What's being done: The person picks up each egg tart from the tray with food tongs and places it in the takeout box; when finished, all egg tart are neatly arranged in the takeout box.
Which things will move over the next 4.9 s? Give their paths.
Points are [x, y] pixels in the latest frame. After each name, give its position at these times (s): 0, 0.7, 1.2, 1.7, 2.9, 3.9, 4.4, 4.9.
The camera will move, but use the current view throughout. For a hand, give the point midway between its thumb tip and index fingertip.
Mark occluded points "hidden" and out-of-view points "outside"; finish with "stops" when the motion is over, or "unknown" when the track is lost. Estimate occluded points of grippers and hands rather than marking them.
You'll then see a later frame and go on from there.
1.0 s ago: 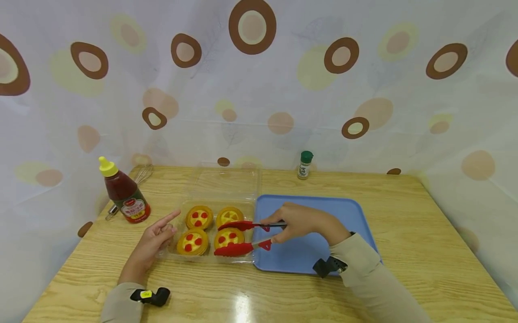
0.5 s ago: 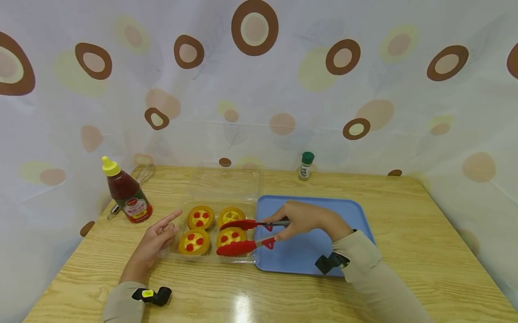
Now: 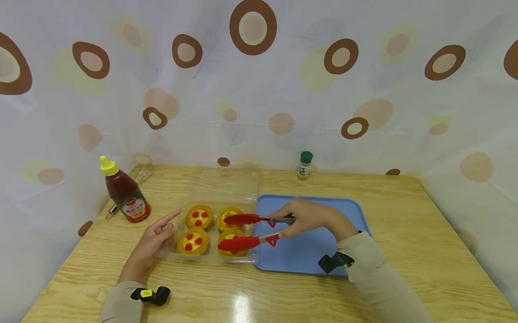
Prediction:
red and steel food tongs: [269, 230] [285, 229] [315, 229] [363, 224] [400, 219] [400, 218] [401, 219] [400, 222]
right hand: [278, 226] [295, 225] [324, 226] [372, 223] [405, 215] [404, 219] [404, 217] [383, 203]

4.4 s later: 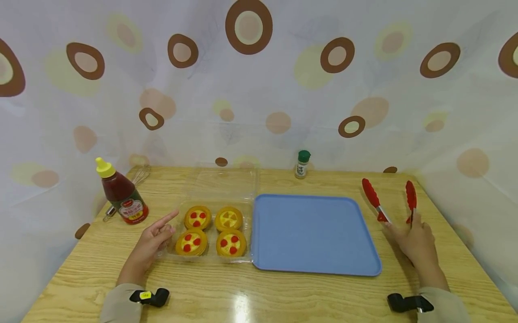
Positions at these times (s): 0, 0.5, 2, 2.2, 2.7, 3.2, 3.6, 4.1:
left hand: [185, 217] [185, 217] [184, 216] [185, 216] [185, 216] [169, 213] [159, 218] [168, 232]
right hand: [402, 214] [381, 201] [279, 176] [279, 174] [271, 166] [268, 191] [263, 216] [261, 229]

